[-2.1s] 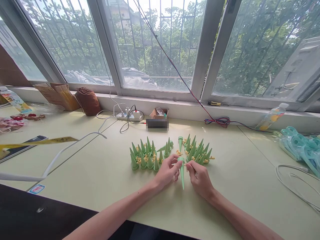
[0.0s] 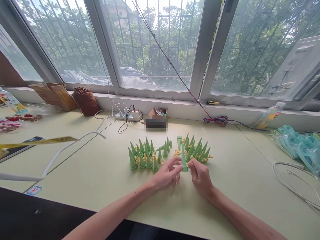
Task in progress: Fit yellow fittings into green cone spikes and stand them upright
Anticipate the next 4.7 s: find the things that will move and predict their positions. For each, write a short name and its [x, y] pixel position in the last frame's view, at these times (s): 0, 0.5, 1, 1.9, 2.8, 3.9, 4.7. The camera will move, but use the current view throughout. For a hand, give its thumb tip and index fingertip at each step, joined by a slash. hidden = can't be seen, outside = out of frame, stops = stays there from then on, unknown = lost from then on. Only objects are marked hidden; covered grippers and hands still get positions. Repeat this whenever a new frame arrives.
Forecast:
left hand: [184, 166]/[184, 165] [183, 165]/[188, 157] [181, 157]/[182, 171] [184, 167]/[184, 162] [177, 156]/[180, 167] [184, 166]/[183, 167] [184, 166]/[184, 156]
right hand: [191, 163]/[192, 173] [190, 161]/[191, 171] [189, 162]/[186, 169] [190, 164]/[191, 173] [192, 161]/[190, 169] [189, 163]/[193, 174] [191, 159]/[193, 170]

